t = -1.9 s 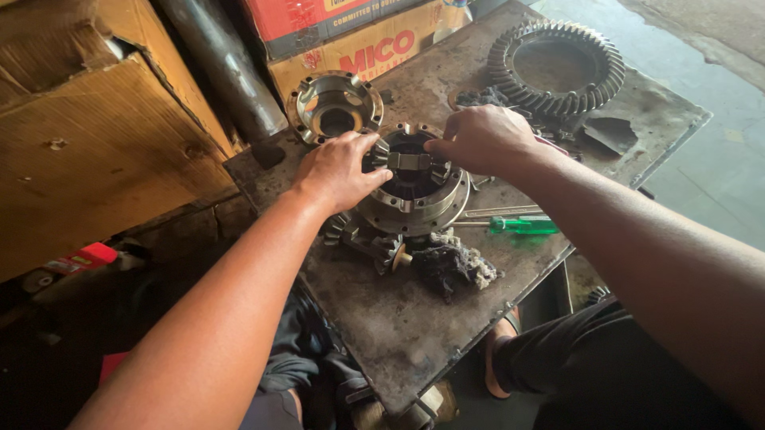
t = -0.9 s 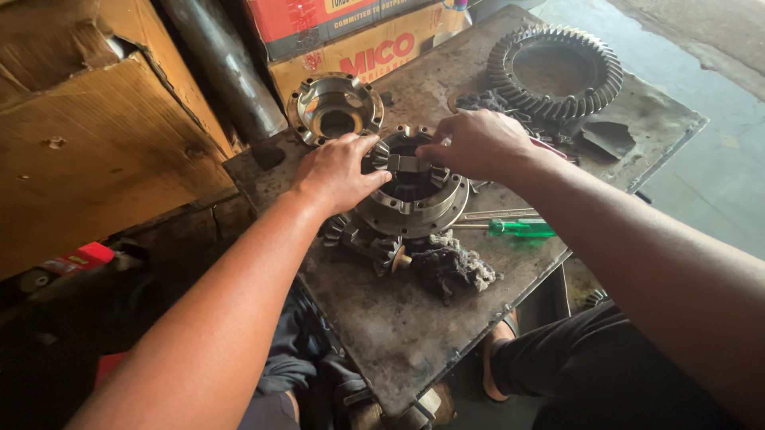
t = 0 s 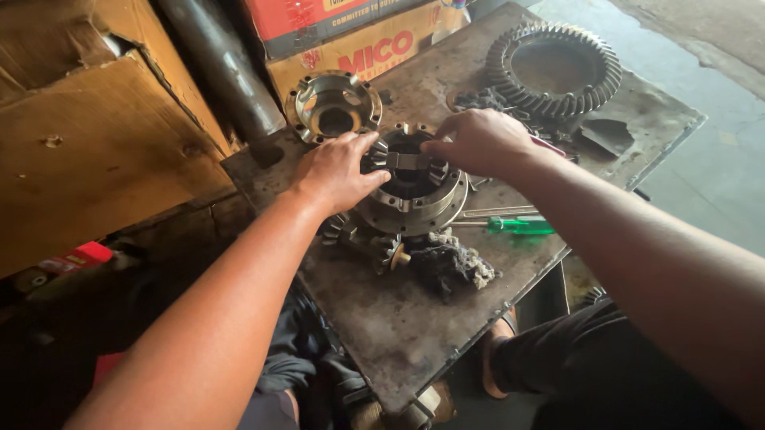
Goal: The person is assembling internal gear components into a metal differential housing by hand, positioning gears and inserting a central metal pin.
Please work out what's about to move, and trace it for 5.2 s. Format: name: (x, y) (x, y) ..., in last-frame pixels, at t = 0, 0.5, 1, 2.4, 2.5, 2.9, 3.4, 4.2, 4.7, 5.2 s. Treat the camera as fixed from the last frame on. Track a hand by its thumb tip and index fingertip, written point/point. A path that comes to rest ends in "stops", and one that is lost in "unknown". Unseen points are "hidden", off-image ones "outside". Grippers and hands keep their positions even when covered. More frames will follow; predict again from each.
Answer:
right hand: (427, 152)/(442, 142) (427, 154)/(444, 145) (417, 150)/(439, 148) (424, 143)/(442, 138) (426, 147)/(444, 144) (415, 152)/(439, 153) (428, 150)/(444, 142) (428, 149)/(448, 146) (423, 137)/(448, 134) (419, 147)/(442, 141)

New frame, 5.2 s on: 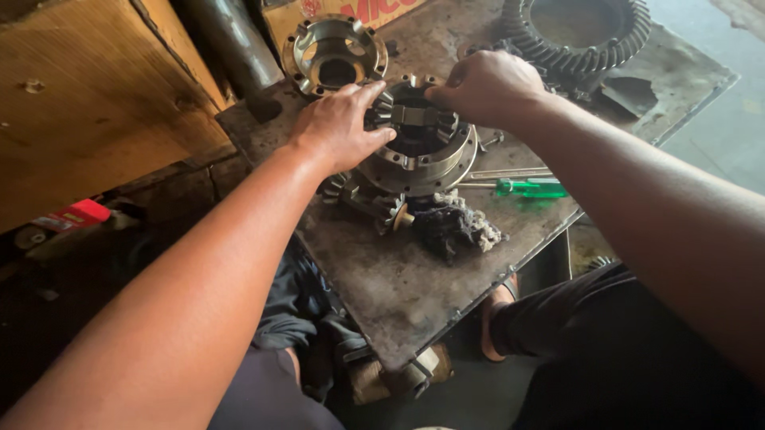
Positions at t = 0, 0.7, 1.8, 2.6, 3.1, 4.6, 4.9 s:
left hand: (390, 136)/(375, 84) (390, 126)/(380, 82) (391, 125)/(383, 117) (393, 118)/(385, 86) (391, 123)/(384, 85) (391, 129)/(388, 93) (395, 121)/(393, 83)
right hand: (430, 97)/(454, 92) (431, 104)/(453, 96) (452, 96)/(453, 94) (448, 128)/(444, 89) (448, 126)/(449, 95) (456, 114)/(453, 89) (447, 112)/(448, 104)

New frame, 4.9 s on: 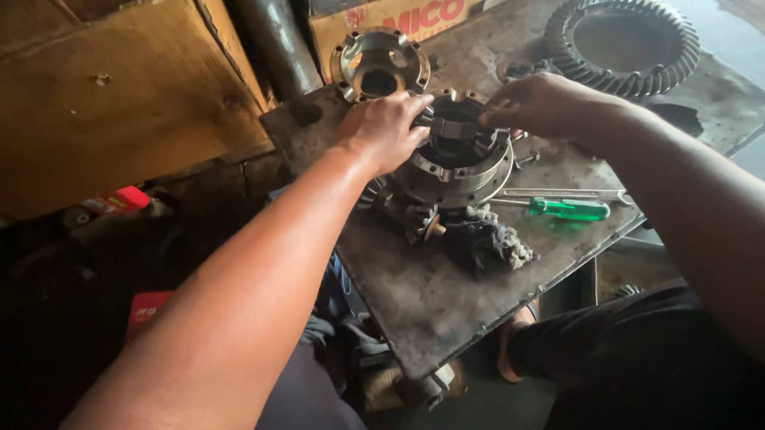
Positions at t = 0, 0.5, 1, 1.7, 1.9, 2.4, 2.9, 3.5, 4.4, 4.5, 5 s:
right hand: (482, 128)/(483, 121) (483, 120)/(493, 115) (476, 115)/(493, 111) (471, 119)/(494, 111) (468, 112)/(493, 110) (471, 114)/(494, 109) (470, 116)/(493, 114) (468, 120)/(493, 119) (466, 111)/(491, 112) (475, 114)/(494, 120) (461, 116)/(484, 110)

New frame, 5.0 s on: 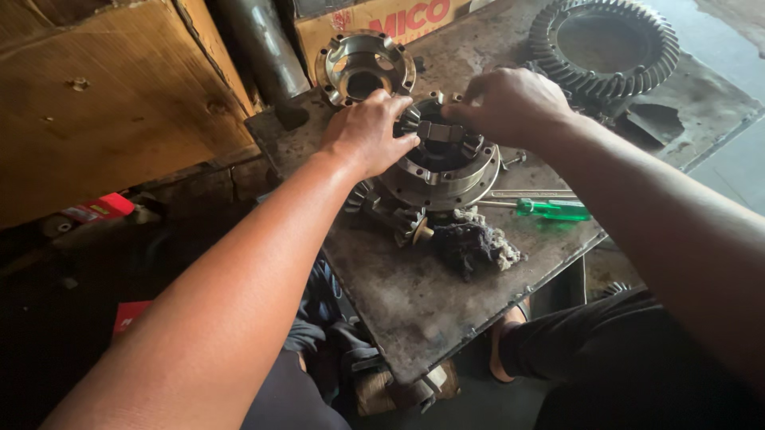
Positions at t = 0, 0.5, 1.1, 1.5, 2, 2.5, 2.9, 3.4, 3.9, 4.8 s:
metal pin with two bevel gears: (441, 133) (445, 133) (432, 135) (418, 124) (424, 106) (544, 109) (541, 138) (549, 138) (547, 139) (557, 159)
side gear with cylindrical hub: (441, 156) (441, 156) (441, 156) (441, 156) (441, 156) (441, 156) (441, 156) (447, 143) stops
left hand: (417, 141)/(408, 97) (415, 144)/(407, 103) (416, 151)/(409, 108) (418, 148)/(405, 121) (429, 121)/(411, 85) (438, 126)/(424, 90) (429, 143)/(418, 115) (483, 189)/(464, 141) (499, 193)/(465, 108) (504, 121)/(480, 58)
right hand: (448, 115)/(470, 109) (452, 123)/(477, 114) (434, 143)/(452, 117) (430, 140)/(432, 133) (433, 132)/(439, 115) (532, 137)/(534, 120) (534, 160)/(541, 154) (533, 156)/(540, 125) (529, 145)/(536, 155) (524, 126)/(543, 115)

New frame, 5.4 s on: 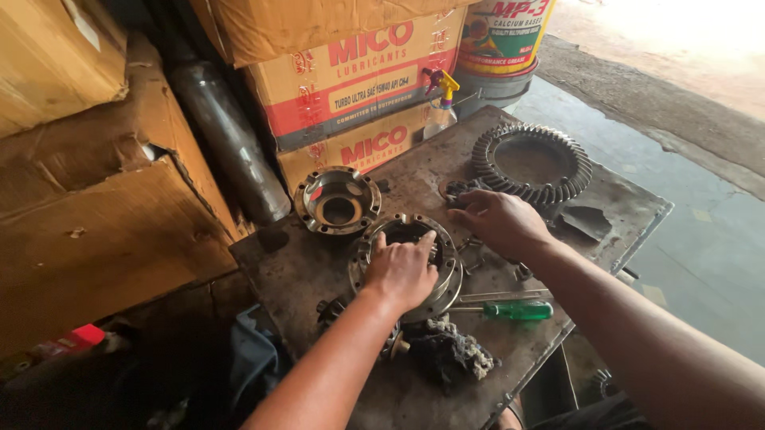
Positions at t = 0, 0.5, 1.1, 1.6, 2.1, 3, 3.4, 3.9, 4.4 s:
side gear with cylindrical hub: (412, 246) (394, 220) (351, 237) (367, 183) (361, 197) (352, 198) (354, 205) (359, 201) (378, 212)
dark greasy rag: (448, 351) (439, 360) (372, 237) (375, 192) (382, 226) (373, 230) (369, 219) (376, 253) (385, 253)
left hand: (436, 266)/(432, 231) (396, 195)/(395, 186) (327, 201)/(361, 216) (356, 147)/(370, 155) (343, 164)/(357, 194) (330, 155)/(342, 155) (348, 166)/(355, 171) (347, 160)/(358, 162) (375, 174)/(379, 176)
right hand: (452, 218)/(461, 204) (440, 375)/(438, 344) (404, 261)/(394, 228) (374, 170)/(380, 162) (378, 178)/(381, 185) (378, 198)/(373, 196) (381, 213)/(380, 196) (380, 220)/(379, 237) (379, 218)/(378, 214)

